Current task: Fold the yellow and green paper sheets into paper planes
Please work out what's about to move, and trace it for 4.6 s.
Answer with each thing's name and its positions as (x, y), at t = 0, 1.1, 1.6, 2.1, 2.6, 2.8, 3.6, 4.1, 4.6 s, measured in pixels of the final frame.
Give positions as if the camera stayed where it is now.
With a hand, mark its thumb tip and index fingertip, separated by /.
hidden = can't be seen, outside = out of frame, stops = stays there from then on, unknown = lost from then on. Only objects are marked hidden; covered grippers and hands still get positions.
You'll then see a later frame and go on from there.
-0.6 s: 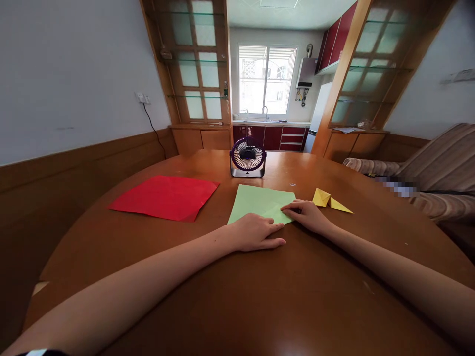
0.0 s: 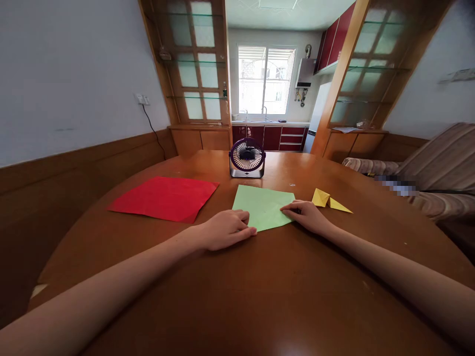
green paper sheet: (261, 208) (260, 209) (262, 209) (265, 213) (262, 213) (261, 214) (256, 224) (252, 224) (257, 236)
left hand: (257, 231)/(245, 244) (233, 219)/(238, 223) (235, 229)/(245, 217) (238, 238)/(245, 216) (238, 238)/(245, 217) (239, 238)/(248, 219) (240, 231)/(248, 218) (241, 233)/(244, 219) (241, 236)/(246, 219)
right hand: (283, 211)/(279, 212) (284, 210)/(280, 209) (300, 192)/(285, 201) (285, 216)/(280, 217) (280, 229)/(274, 226) (280, 230)/(275, 226) (268, 224)/(257, 211) (268, 219)/(269, 218) (267, 223)/(255, 211)

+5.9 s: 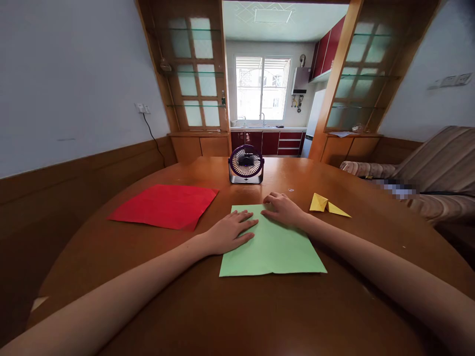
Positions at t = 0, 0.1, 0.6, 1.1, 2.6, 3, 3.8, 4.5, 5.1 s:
green paper sheet: (267, 240) (267, 240) (265, 242) (263, 244) (258, 248) stops
left hand: (253, 236)/(258, 222) (253, 237)/(258, 222) (249, 240)/(254, 224) (244, 230)/(247, 219) (245, 231)/(253, 218) (245, 230)/(253, 218) (245, 231)/(254, 217) (258, 237)/(262, 219) (251, 223)/(245, 205)
right hand: (262, 211)/(263, 205) (263, 210)/(263, 204) (273, 214)/(277, 211) (276, 215)/(275, 212) (282, 248)/(265, 241) (282, 253)/(265, 242) stops

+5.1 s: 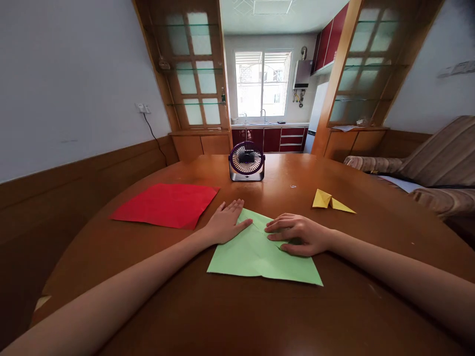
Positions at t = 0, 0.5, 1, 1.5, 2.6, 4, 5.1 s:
left hand: (252, 220)/(246, 202) (255, 229)/(263, 215) (256, 235)/(263, 216) unknown
right hand: (283, 251)/(267, 242) (283, 245)/(267, 241) (284, 244)/(270, 242) (283, 249)/(269, 242) (286, 248)/(269, 245) (285, 247)/(281, 251) (284, 247)/(279, 250)

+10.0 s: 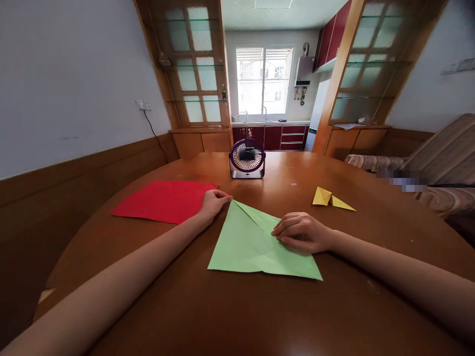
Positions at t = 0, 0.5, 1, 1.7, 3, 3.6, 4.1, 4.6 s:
green paper sheet: (259, 241) (260, 241) (260, 242) (263, 238) (262, 217) (258, 208) (263, 209) (263, 207)
left hand: (235, 197)/(229, 199) (233, 200)/(231, 198) (233, 209)/(237, 202) (249, 220)/(250, 217) (248, 225)/(239, 214) (252, 232)/(246, 218) (252, 229)/(252, 234) (255, 227)/(253, 236)
right hand: (283, 243)/(278, 245) (283, 243)/(278, 245) (283, 243)/(278, 246) (285, 210)/(278, 201) (284, 239)/(268, 220) (284, 227)/(274, 227) (289, 226)/(279, 213) (291, 213)/(299, 222)

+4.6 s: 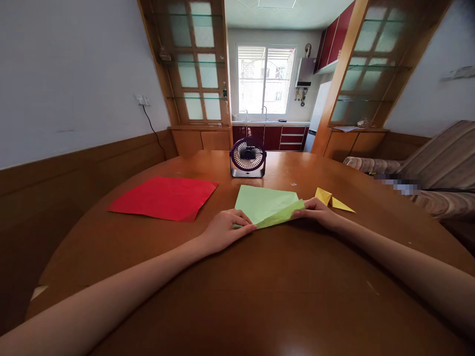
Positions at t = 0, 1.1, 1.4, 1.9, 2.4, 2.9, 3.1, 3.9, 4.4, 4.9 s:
left hand: (256, 226)/(254, 235) (250, 227)/(251, 215) (249, 228)/(262, 224) (253, 234)/(265, 231) (258, 238)/(265, 232) (269, 226)/(273, 224) stops
right hand: (292, 213)/(299, 222) (284, 212)/(299, 218) (284, 212)/(298, 217) (284, 211)/(295, 217) (285, 212)/(292, 213) (285, 212)/(289, 211) (285, 212)/(288, 211) (285, 212)/(280, 214) stops

